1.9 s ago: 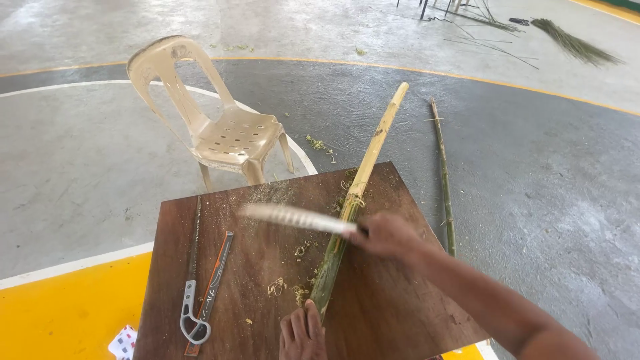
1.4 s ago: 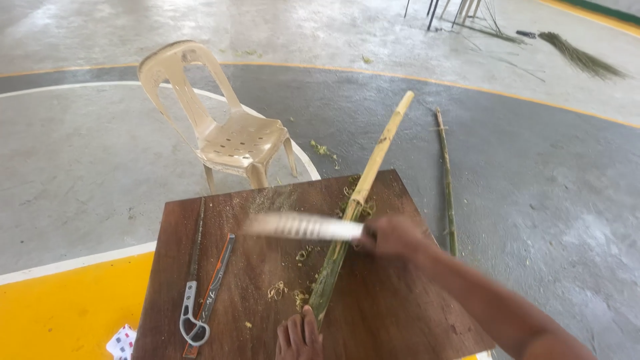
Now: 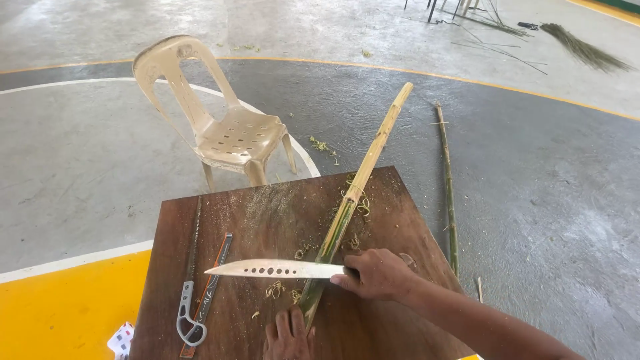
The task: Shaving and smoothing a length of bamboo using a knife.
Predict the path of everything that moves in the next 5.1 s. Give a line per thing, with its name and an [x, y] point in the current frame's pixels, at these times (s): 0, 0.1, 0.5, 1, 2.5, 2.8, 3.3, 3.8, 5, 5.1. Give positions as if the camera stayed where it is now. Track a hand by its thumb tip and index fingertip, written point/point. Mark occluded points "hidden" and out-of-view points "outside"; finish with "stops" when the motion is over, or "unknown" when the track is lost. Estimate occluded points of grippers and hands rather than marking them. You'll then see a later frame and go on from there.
large knife with perforated blade: [305, 270] [313, 241] [320, 224] [297, 261] [331, 202] [328, 211] [361, 180] [350, 227] [357, 226] [357, 226]
left hand: [313, 335]/[292, 307] [312, 334]/[292, 303] [311, 332]/[291, 301] [313, 327]/[290, 298] [312, 335]/[292, 300] [312, 334]/[293, 298] [311, 333]/[291, 301] [310, 333]/[290, 302] [303, 327]/[284, 300] [303, 326]/[284, 300]
right hand: [337, 270]/[356, 269] [340, 253]/[359, 258] [345, 240]/[363, 246] [323, 268]/[346, 268] [348, 212]/[366, 219] [352, 227]/[370, 231] [379, 195]/[397, 214] [367, 246]/[365, 217] [392, 280]/[392, 254] [381, 311]/[383, 253]

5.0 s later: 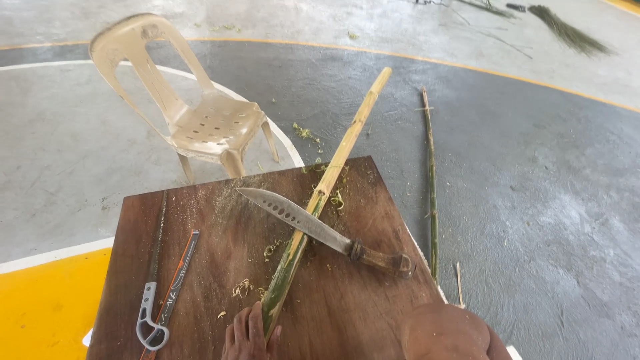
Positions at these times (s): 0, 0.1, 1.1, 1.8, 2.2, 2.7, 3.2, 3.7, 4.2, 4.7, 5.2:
large knife with perforated blade: [322, 232] [322, 232] [321, 234] [275, 266] [258, 280] [277, 243] [320, 182] [277, 229] [264, 281] [284, 236] [329, 184]
left hand: [275, 329]/[256, 302] [275, 329]/[256, 301] [286, 322]/[256, 313] [282, 319]/[256, 312] [279, 322]/[252, 307] [282, 319]/[258, 315] [281, 321]/[255, 313] [280, 328]/[255, 315] [285, 324]/[261, 311] stops
right hand: [362, 286]/[364, 257] [333, 340]/[340, 269] [344, 273]/[360, 232] [303, 282]/[326, 274] [288, 290]/[311, 282] [308, 253]/[326, 254] [332, 213]/[350, 220] [301, 241]/[322, 241] [299, 281]/[319, 273] [311, 252]/[326, 248] [343, 199]/[362, 208]

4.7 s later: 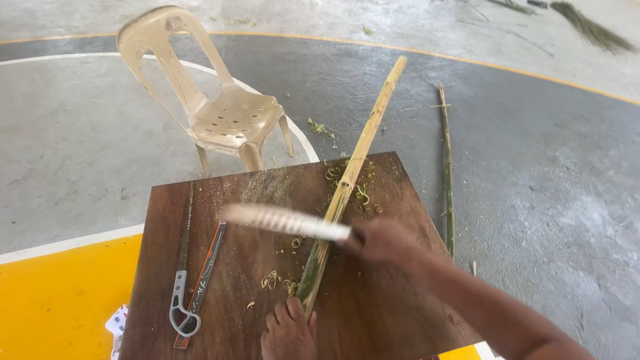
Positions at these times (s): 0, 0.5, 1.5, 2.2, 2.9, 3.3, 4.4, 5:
large knife with perforated blade: [315, 227] [358, 177] [348, 190] [305, 244] [311, 228] [311, 232] [313, 222] [312, 228]
right hand: [341, 243]/[354, 240] [372, 192]/[390, 201] [365, 210]/[386, 216] [336, 253]/[354, 251] [342, 243]/[357, 237] [340, 250]/[357, 246] [336, 240]/[344, 232] [341, 244]/[354, 243]

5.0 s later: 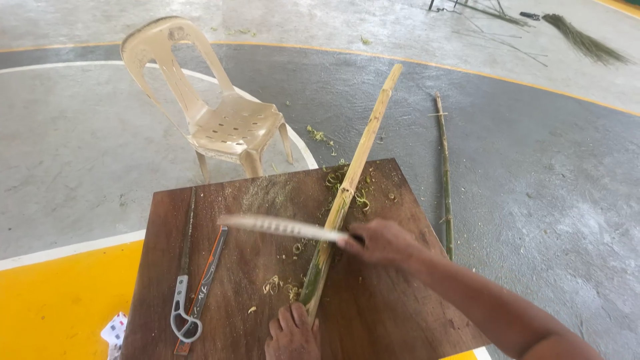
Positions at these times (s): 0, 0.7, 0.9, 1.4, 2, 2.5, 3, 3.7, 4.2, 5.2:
large knife with perforated blade: [312, 232] [312, 256] [356, 180] [346, 187] [311, 248] [315, 240] [326, 212] [350, 180] [341, 180] [295, 273]
left hand: [317, 326]/[293, 309] [317, 322]/[293, 305] [315, 320]/[291, 302] [311, 315]/[288, 309] [314, 322]/[288, 310] [316, 322]/[290, 305] [315, 325]/[289, 312] [309, 316]/[281, 302] [304, 310]/[280, 310] [309, 313]/[284, 301]
right hand: [342, 247]/[354, 246] [349, 257]/[362, 253] [371, 206]/[381, 209] [365, 202]/[380, 208] [342, 254]/[352, 253] [347, 250]/[359, 246] [351, 227]/[364, 230] [363, 193]/[378, 200] [352, 196]/[368, 194] [326, 273]/[343, 266]

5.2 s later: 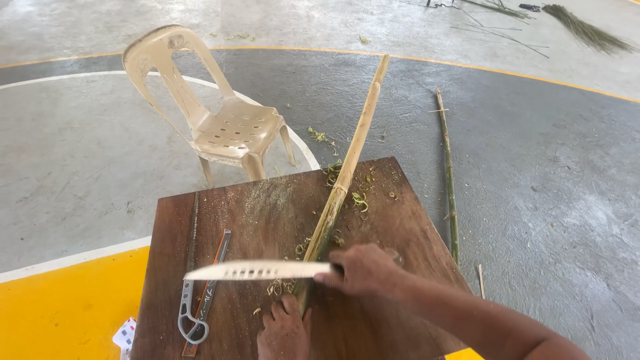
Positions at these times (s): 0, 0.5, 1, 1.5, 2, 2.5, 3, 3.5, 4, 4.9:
large knife with perforated blade: [293, 270] [297, 266] [299, 244] [303, 229] [320, 205] [341, 180] [359, 189] [359, 187] [341, 185] [340, 192]
left hand: [308, 310]/[283, 297] [309, 311]/[282, 299] [309, 308]/[283, 297] [309, 311]/[282, 297] [309, 316]/[284, 297] [308, 313]/[283, 295] [289, 334]/[273, 311] [298, 325]/[272, 307] [308, 318]/[284, 298] [306, 316]/[288, 292]
right hand: [323, 269]/[340, 263] [320, 276]/[338, 269] [323, 253]/[343, 254] [324, 243]/[343, 241] [335, 219]/[353, 221] [339, 188]/[364, 203] [367, 203]/[387, 208] [368, 206]/[385, 201] [356, 201]/[369, 211] [357, 211]/[367, 219]

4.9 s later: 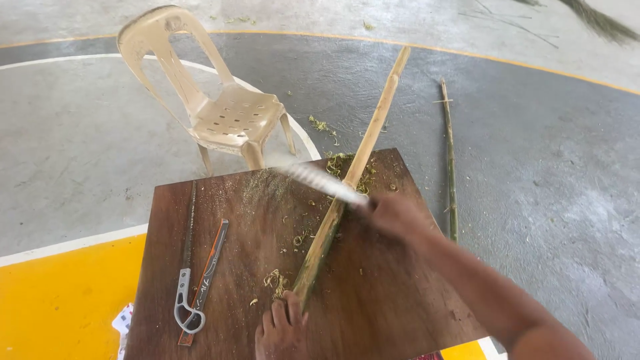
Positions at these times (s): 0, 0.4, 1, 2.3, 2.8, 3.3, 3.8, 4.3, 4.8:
large knife with perforated blade: [342, 190] [316, 255] [364, 173] [327, 199] [347, 179] [374, 172] [363, 207] [360, 210] [359, 210]
left hand: [306, 316]/[287, 291] [307, 326]/[290, 293] [306, 321]/[285, 300] [308, 320]/[285, 299] [307, 325]/[288, 296] [308, 331]/[291, 304] [306, 310]/[287, 292] [306, 313]/[285, 295] [305, 318]/[285, 296]
right hand: [359, 209]/[369, 218] [343, 272]/[357, 261] [373, 184]/[383, 192] [346, 215]/[358, 218] [359, 190]/[377, 199] [383, 191]/[400, 203] [373, 227]/[391, 210] [373, 237]/[388, 209] [372, 234]/[387, 210]

